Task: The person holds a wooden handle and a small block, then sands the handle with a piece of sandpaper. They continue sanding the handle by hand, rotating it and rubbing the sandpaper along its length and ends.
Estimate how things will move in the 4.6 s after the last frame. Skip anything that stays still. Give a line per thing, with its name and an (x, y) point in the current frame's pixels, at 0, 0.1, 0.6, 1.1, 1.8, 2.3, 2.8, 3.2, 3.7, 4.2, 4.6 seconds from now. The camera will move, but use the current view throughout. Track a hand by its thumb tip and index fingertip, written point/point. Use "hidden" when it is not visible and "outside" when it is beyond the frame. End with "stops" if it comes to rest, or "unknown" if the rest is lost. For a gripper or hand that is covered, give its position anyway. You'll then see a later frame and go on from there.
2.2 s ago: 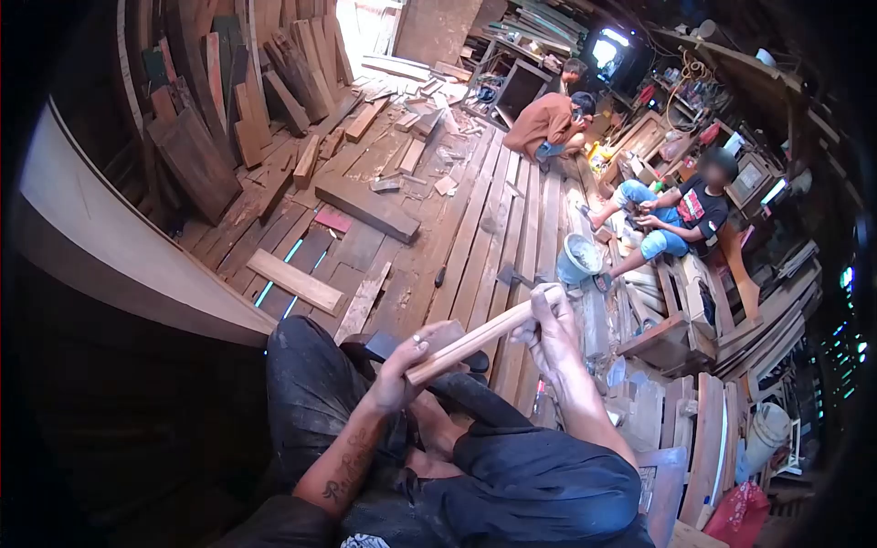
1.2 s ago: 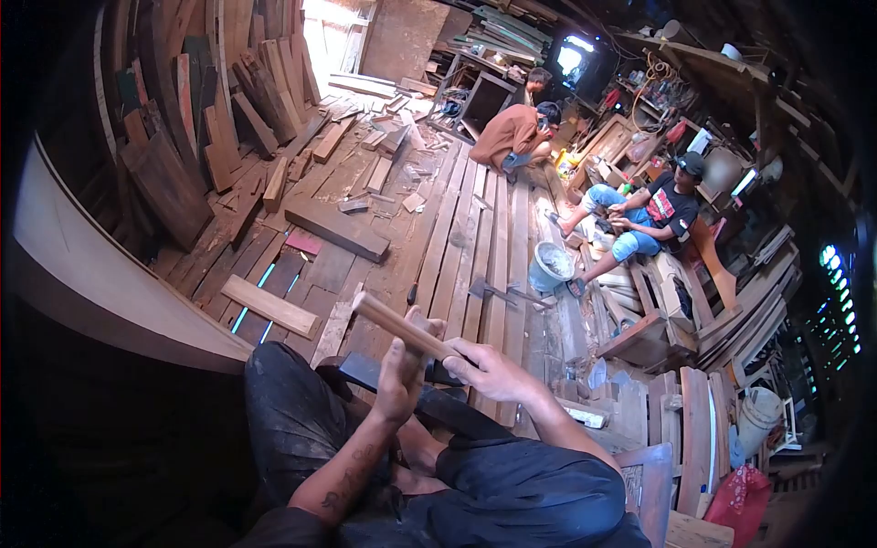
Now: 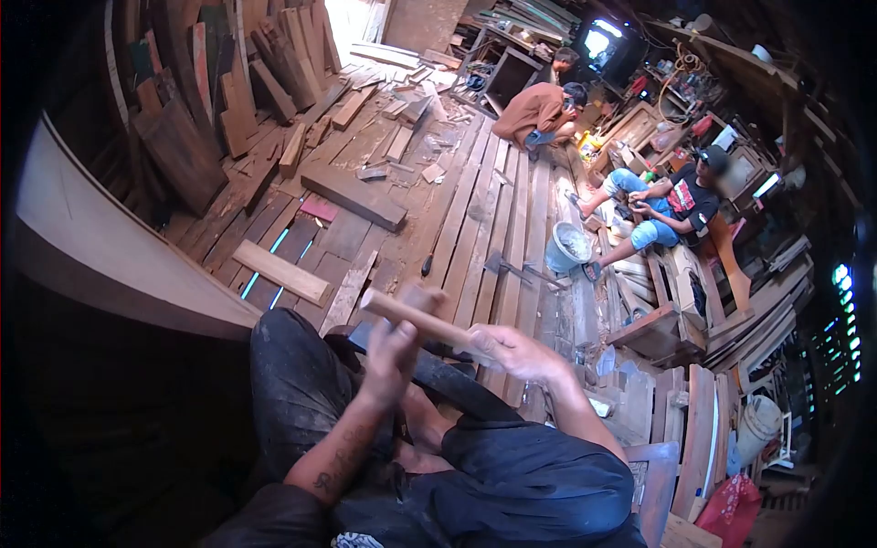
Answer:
small sanding block with sandpaper: (407, 318) (377, 292) (411, 311) (382, 305) (417, 317) (364, 303) (419, 324) (411, 323) (432, 333) (384, 313) (387, 316)
left hand: (406, 326)/(418, 284) (361, 307)/(381, 261) (407, 322)/(411, 283) (371, 322)/(394, 270) (423, 337)/(429, 289) (364, 323)/(382, 278) (417, 339)/(426, 297) (408, 342)/(423, 299) (429, 347)/(448, 309) (347, 320)/(395, 281) (360, 317)/(398, 286)
right hand: (472, 334)/(463, 355) (473, 332)/(462, 347) (460, 346)/(452, 349) (468, 347)/(458, 350) (473, 344)/(463, 366) (461, 355)/(458, 375) (463, 351)/(455, 370) (461, 360)/(458, 366) (469, 347)/(462, 363) (466, 354)/(460, 347) (481, 325)/(479, 354)

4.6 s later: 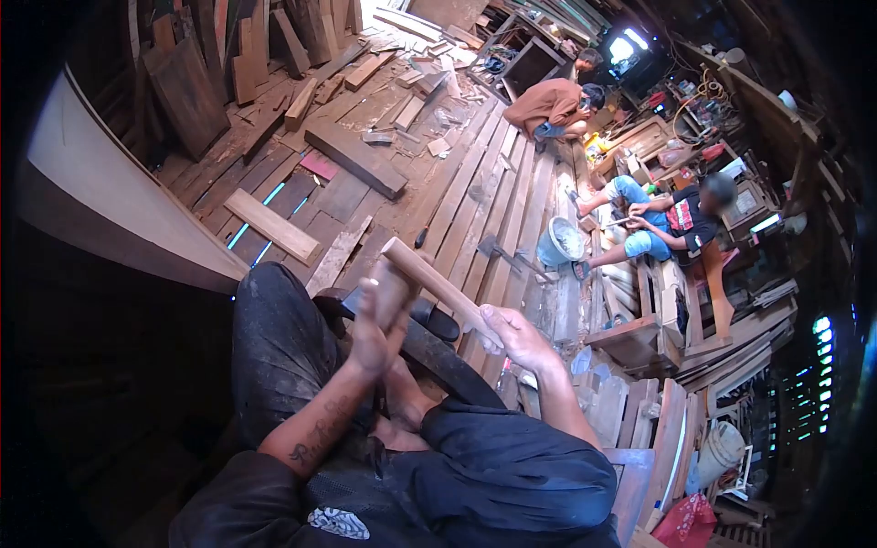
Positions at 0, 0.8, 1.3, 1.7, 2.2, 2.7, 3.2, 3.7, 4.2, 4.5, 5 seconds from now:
wooden handle: (438, 286) (415, 312) (421, 311) (425, 307) (416, 312) (424, 306) (423, 304) (423, 299) (429, 293) (423, 295) (419, 297)
small sanding block with sandpaper: (392, 285) (386, 276) (369, 271) (376, 274) (410, 311) (382, 296) (389, 300) (409, 308) (368, 282) (401, 303) (362, 281)
left hand: (365, 283)/(406, 255) (387, 277)/(397, 262) (346, 266)/(373, 231) (344, 266)/(383, 229) (388, 295)/(426, 281) (350, 279)/(396, 259) (368, 277)/(403, 260) (381, 292)/(418, 270) (338, 269)/(383, 239) (369, 283)/(410, 259) (335, 268)/(379, 240)
right hand: (485, 307)/(477, 337) (469, 318)/(455, 327) (463, 340)/(455, 336) (467, 339)/(458, 348) (459, 344)/(446, 349) (468, 329)/(454, 334) (461, 333)/(453, 327) (459, 336)/(451, 313) (467, 331)/(458, 310) (463, 333)/(452, 313) (460, 333)/(449, 315)

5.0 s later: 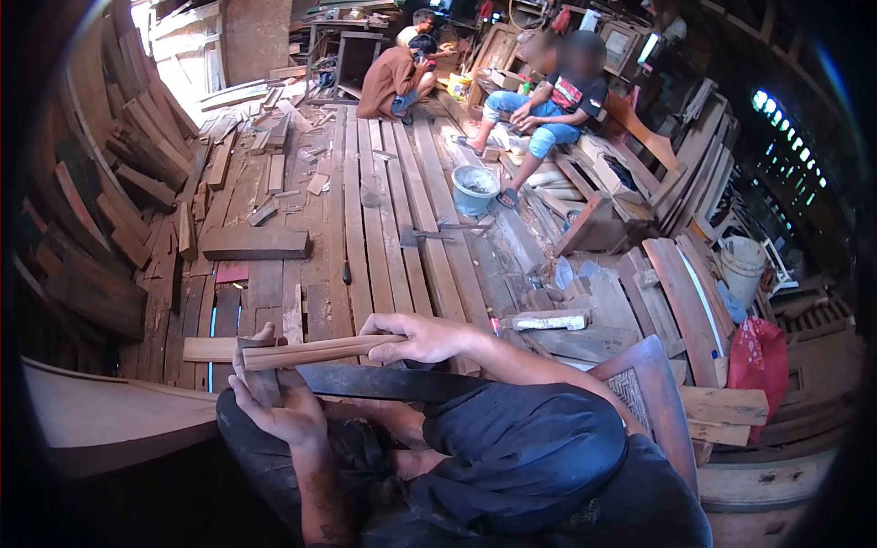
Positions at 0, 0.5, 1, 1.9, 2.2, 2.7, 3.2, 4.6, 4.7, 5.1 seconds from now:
small sanding block with sandpaper: (260, 373) (295, 369) (299, 366) (277, 369) (323, 365) (277, 365) (274, 375) (308, 341) (273, 344) (257, 347)
left hand: (234, 377)/(252, 332) (256, 376)/(276, 335) (265, 373)/(288, 333) (239, 375)/(262, 331) (290, 366)/(316, 329) (237, 370)/(265, 327) (236, 379)/(260, 334) (283, 345)/(303, 319) (249, 349)/(264, 323) (218, 374)/(254, 316)
right hand: (370, 359)/(360, 346) (369, 360)/(366, 353) (370, 357)/(367, 354) (369, 356)/(367, 352) (367, 357)/(365, 351) (371, 350)/(366, 345) (369, 353)/(366, 349) (369, 336)/(372, 356) (368, 346)/(380, 365) (366, 351)/(366, 359)

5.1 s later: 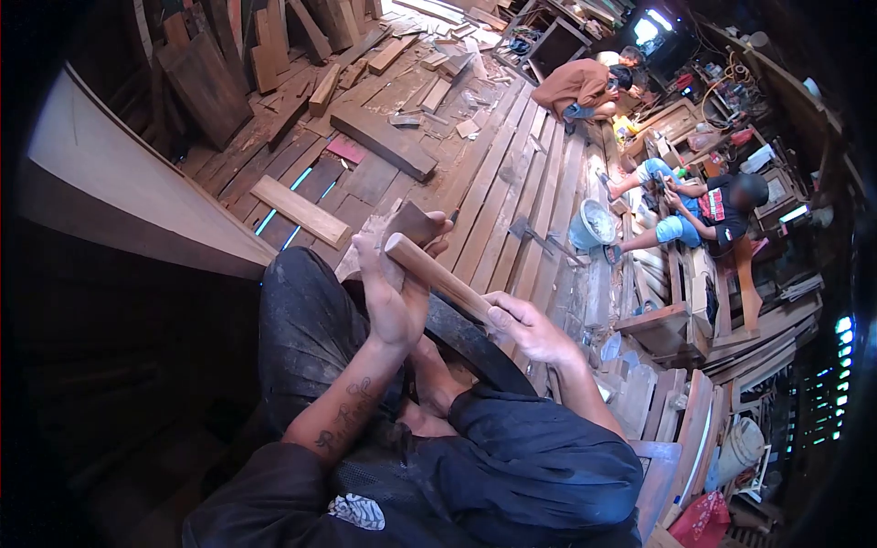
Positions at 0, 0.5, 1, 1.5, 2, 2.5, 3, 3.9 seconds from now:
wooden handle: (441, 279) (450, 275) (451, 275) (455, 277) (451, 274) (468, 268) (465, 254) (460, 265)
small sanding block with sandpaper: (407, 238) (448, 268) (450, 273) (426, 253) (467, 283) (441, 254) (454, 280) (449, 268)
left hand: (347, 236)/(420, 208) (384, 258)/(458, 242) (392, 265)/(456, 241) (369, 262)/(429, 225) (426, 276)/(467, 249) (401, 252)/(449, 226) (443, 265)/(468, 257) (447, 277)/(457, 242)
right hand: (489, 308)/(476, 312) (490, 309)/(479, 306) (492, 309)/(485, 311) (493, 306)/(489, 303) (493, 304)/(490, 296) (502, 299)/(502, 296) stops

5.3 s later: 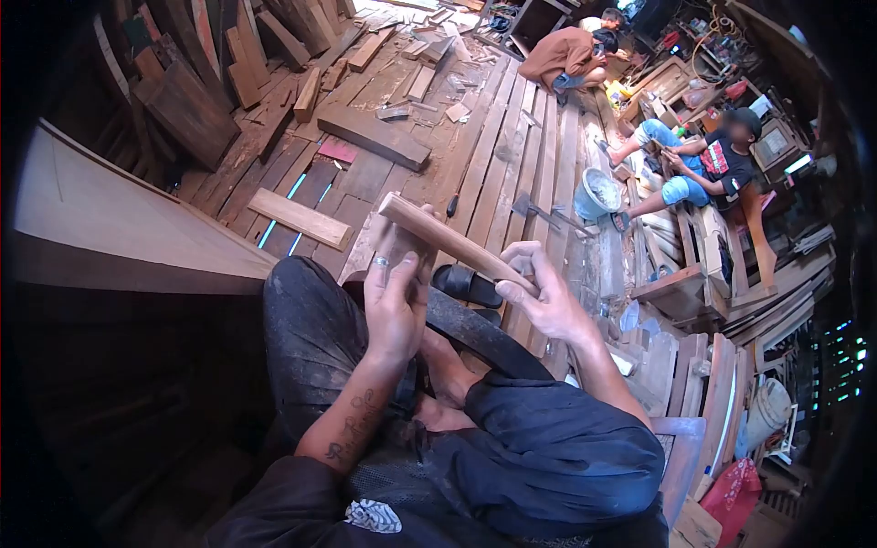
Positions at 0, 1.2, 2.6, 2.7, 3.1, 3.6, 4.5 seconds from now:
small sanding block with sandpaper: (407, 249) (446, 264) (392, 249) (394, 249) (416, 245) (399, 238) (448, 265)
left hand: (409, 253)/(407, 214) (433, 268)/(444, 227) (391, 246)/(396, 210) (393, 249)/(399, 213) (411, 251)/(420, 210) (397, 250)/(408, 210) (445, 270)/(457, 239)
right hand: (504, 279)/(504, 266) (501, 285)/(491, 290) (496, 291)/(491, 276) (494, 297)/(491, 275) (504, 289)/(488, 293) (516, 278)/(500, 300) (501, 280)/(498, 284)

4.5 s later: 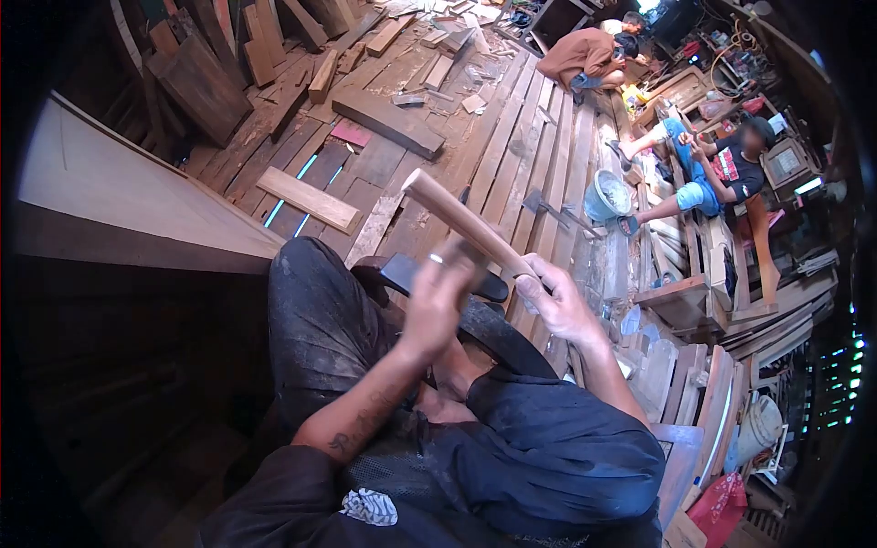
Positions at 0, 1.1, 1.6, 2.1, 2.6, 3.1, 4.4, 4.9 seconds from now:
wooden handle: (471, 229) (468, 238) (475, 235) (475, 254) (478, 240) (488, 251) (481, 242) (486, 238)
small sanding block with sandpaper: (466, 256) (483, 258) (470, 249) (466, 246) (487, 259) (477, 224) (479, 234) (478, 217)
left hand: (463, 261)/(476, 230) (476, 281)/(488, 240) (466, 265)/(482, 227) (467, 264)/(484, 223) (486, 275)/(505, 242) (462, 248)/(481, 206) (466, 254)/(480, 213) (460, 237)/(478, 191)
right hand: (518, 276)/(513, 279) (504, 289)/(508, 297) (508, 292)/(499, 283) (502, 295)/(493, 279) (507, 287)/(504, 265) (512, 286)/(514, 278) stops

